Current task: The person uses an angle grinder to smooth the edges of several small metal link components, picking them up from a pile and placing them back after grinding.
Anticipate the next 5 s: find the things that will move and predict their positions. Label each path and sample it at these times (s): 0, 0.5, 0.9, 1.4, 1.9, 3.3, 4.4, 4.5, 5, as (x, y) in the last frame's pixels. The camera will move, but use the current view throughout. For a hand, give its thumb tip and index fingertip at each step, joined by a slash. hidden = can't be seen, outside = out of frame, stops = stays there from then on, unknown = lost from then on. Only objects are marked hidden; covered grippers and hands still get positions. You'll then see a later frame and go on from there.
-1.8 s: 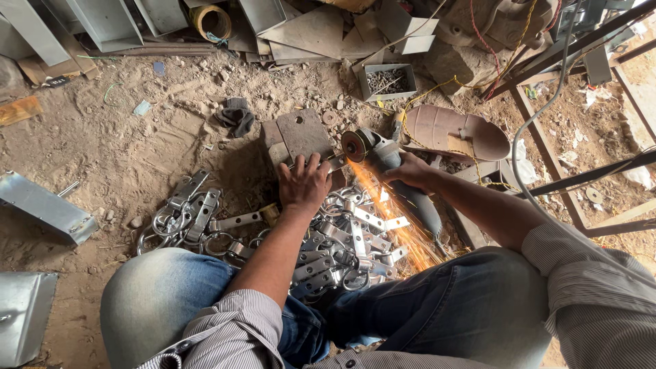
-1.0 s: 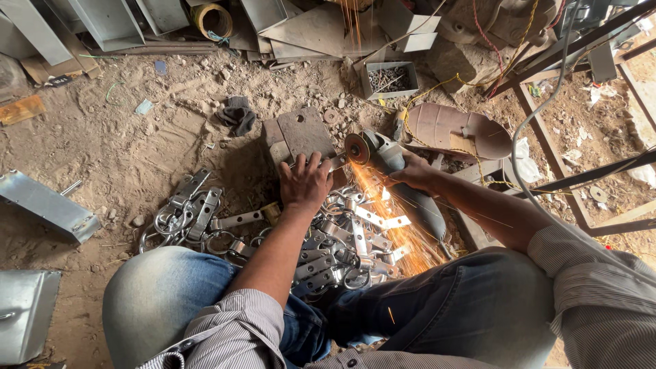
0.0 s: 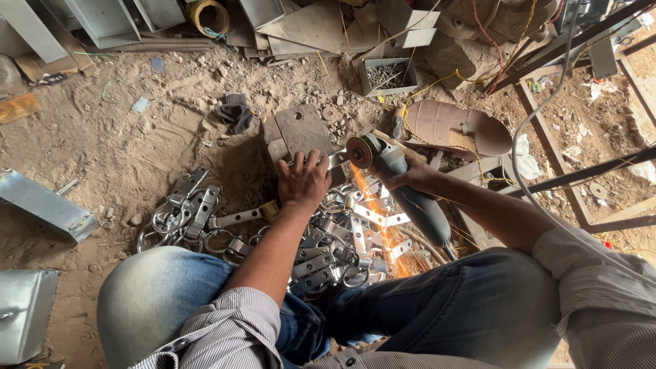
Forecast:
left hand: (328, 176)/(323, 160) (329, 177)/(324, 162) (328, 177)/(324, 160) (329, 178)/(323, 164) (328, 177)/(323, 161) (265, 270)/(268, 247) (321, 173)/(310, 161) (321, 166)/(308, 152) (326, 161)/(312, 155)
right hand: (390, 187)/(386, 165) (386, 179)/(385, 160) (391, 188)/(385, 165) (385, 177)/(391, 158) (390, 185)/(396, 160) (392, 179)/(401, 160) (394, 176)/(402, 157) (395, 175)/(403, 156) (388, 184)/(389, 163)

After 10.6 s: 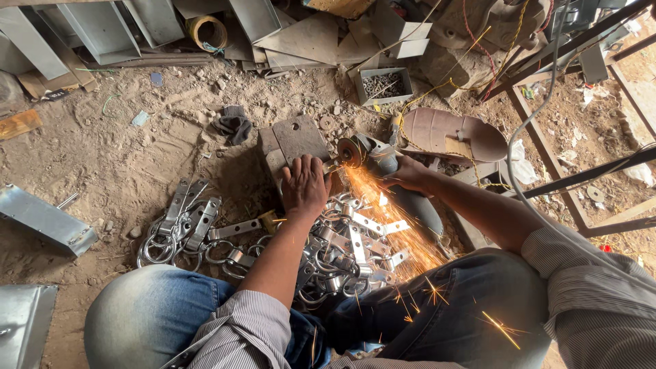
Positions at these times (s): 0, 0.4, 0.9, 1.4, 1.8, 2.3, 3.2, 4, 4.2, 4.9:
left hand: (329, 177)/(317, 166) (330, 176)/(317, 166) (329, 177)/(317, 166) (329, 176)/(317, 167) (330, 177)/(318, 166) (330, 177)/(318, 166) (329, 179)/(317, 167) (324, 182)/(312, 162) (313, 170)/(310, 170) (312, 166)/(307, 174)

